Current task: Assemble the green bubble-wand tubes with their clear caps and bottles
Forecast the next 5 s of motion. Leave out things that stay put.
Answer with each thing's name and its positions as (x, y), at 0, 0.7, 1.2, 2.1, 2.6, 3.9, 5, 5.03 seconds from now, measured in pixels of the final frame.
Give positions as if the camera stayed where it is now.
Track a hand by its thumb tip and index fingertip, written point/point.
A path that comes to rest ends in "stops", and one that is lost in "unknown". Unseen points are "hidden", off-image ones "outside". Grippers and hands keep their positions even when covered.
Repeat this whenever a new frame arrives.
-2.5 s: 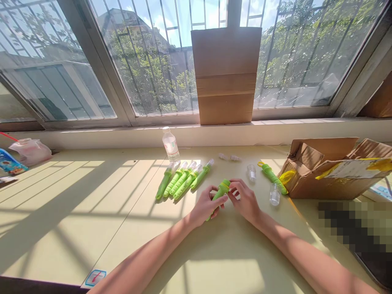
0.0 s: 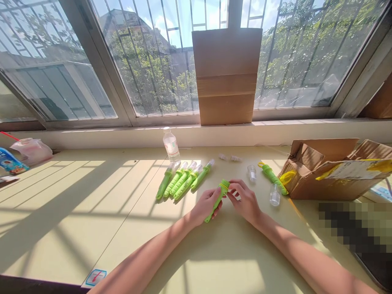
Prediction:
small clear nozzle cap: (236, 158) (236, 158) (236, 158) (229, 160) (225, 160) (223, 172) stops
right hand: (230, 192)/(228, 191) (229, 189)/(227, 188) (226, 184)/(223, 184) (230, 165)/(231, 159) (226, 163)/(226, 156) (224, 170)/(223, 161) (239, 174)/(244, 166) (238, 175)/(243, 167)

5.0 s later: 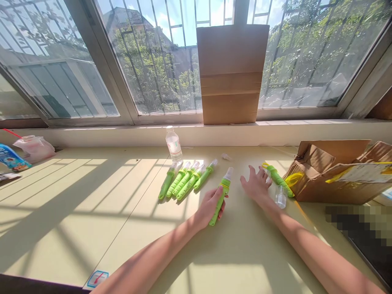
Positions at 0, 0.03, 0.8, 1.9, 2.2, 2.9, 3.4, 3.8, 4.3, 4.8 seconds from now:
green bubble-wand tube: (219, 202) (219, 202) (220, 202) (219, 207) (221, 203) (221, 204) (221, 207) (220, 208) stops
small clear nozzle cap: (229, 173) (229, 173) (229, 174) (237, 183) (240, 184) (240, 188) (240, 185) (238, 186) hidden hidden
clear plastic bottle: hidden hidden (245, 171) (239, 181) (242, 183) (241, 187) (241, 184) (239, 185) (240, 192) (240, 198)
left hand: (224, 185)/(227, 198) (223, 185)/(227, 198) (223, 186)/(227, 198) (232, 197)/(229, 204) (233, 201)/(225, 208) (233, 202)/(226, 209) (233, 199)/(229, 206) (229, 197)/(233, 206) (236, 203)/(237, 210) (237, 212)/(228, 214)
right hand: (243, 175)/(248, 166) (242, 176)/(247, 167) (243, 173)/(244, 165) (236, 175)/(234, 175) (243, 173)/(236, 177) (239, 175)/(232, 179) (239, 174)/(236, 180) (238, 176)/(236, 180) (239, 175)/(238, 183) (242, 183)/(244, 193)

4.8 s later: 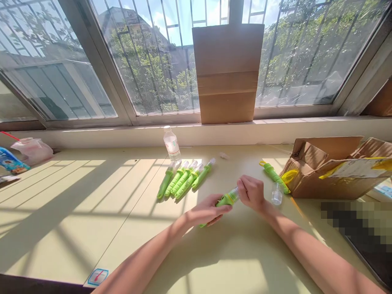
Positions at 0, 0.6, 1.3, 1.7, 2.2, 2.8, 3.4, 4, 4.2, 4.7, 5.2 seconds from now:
green bubble-wand tube: (219, 207) (210, 201) (217, 200) (218, 205) (216, 196) (217, 203) (214, 208) (216, 199) (215, 198) (216, 198) (220, 193)
clear plastic bottle: (235, 194) (226, 192) (230, 194) (234, 195) (230, 192) (231, 194) (232, 195) (229, 195) (228, 195) (229, 195) (231, 189)
left hand: (234, 209)/(225, 212) (222, 203)/(216, 207) (222, 203)/(216, 204) (228, 214)/(215, 214) (213, 199)/(211, 200) (219, 212)/(213, 213) (224, 217)/(216, 221) (211, 202)/(210, 204) (210, 202)/(210, 202) (211, 201)/(210, 200) (215, 197)/(216, 193)
right hand: (239, 181)/(241, 191) (234, 193)/(224, 188) (238, 191)/(234, 193) (234, 182)/(238, 190) (238, 191)/(236, 192) (236, 185)/(235, 190) (235, 182)/(237, 189) (239, 193)/(234, 194) (239, 194)/(234, 194) (238, 193)/(235, 196) (239, 186)/(232, 182)

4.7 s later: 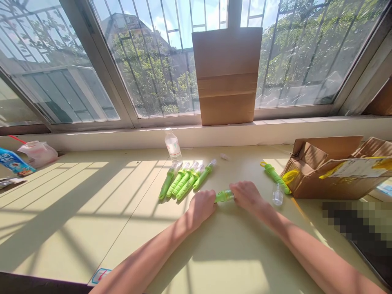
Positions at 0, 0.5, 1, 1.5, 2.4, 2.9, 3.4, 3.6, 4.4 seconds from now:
green bubble-wand tube: (217, 198) (220, 194) (218, 193) (215, 183) (209, 181) (208, 180) (209, 181) (207, 185) (203, 184)
clear plastic bottle: (230, 195) (231, 189) (232, 188) (223, 173) (217, 172) stops
left hand: (211, 201)/(211, 200) (216, 198)/(217, 193) (219, 195)/(216, 193) (211, 191)/(213, 184) (206, 194)/(212, 179) (208, 193)/(211, 178) (210, 195)/(217, 181) (218, 200)/(228, 190) (223, 201)/(229, 187)
right hand: (239, 193)/(235, 196) (239, 187)/(232, 182) (240, 183)/(234, 170) (234, 184)/(231, 173) (232, 187)/(228, 181) (232, 187)/(229, 181) (233, 187)/(229, 181) (232, 186)/(229, 181) (245, 175)/(248, 165)

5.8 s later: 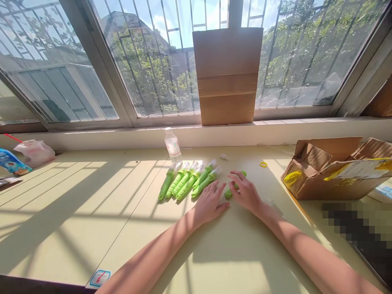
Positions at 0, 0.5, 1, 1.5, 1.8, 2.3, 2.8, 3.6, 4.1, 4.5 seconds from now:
green bubble-wand tube: (235, 185) (226, 185) (227, 192) stops
small yellow ring: (263, 164) (263, 164) (263, 164) (260, 167) (254, 166) (240, 174) (235, 184) stops
clear plastic bottle: hidden hidden (288, 196) (295, 201) stops
left hand: (229, 204)/(228, 185) (226, 200)/(229, 197) (223, 199)/(220, 197) (223, 198)/(219, 197) (222, 198)/(218, 198) (224, 197)/(220, 198) (223, 196)/(220, 196) stops
right hand: (232, 183)/(228, 177) (245, 173)/(244, 168) (254, 172)/(258, 166) (259, 169)/(259, 168) (256, 171)/(252, 167) (239, 177)/(235, 175) (237, 187)/(231, 186) (237, 185)/(230, 184) (233, 190)/(232, 184) (234, 189)/(236, 187)

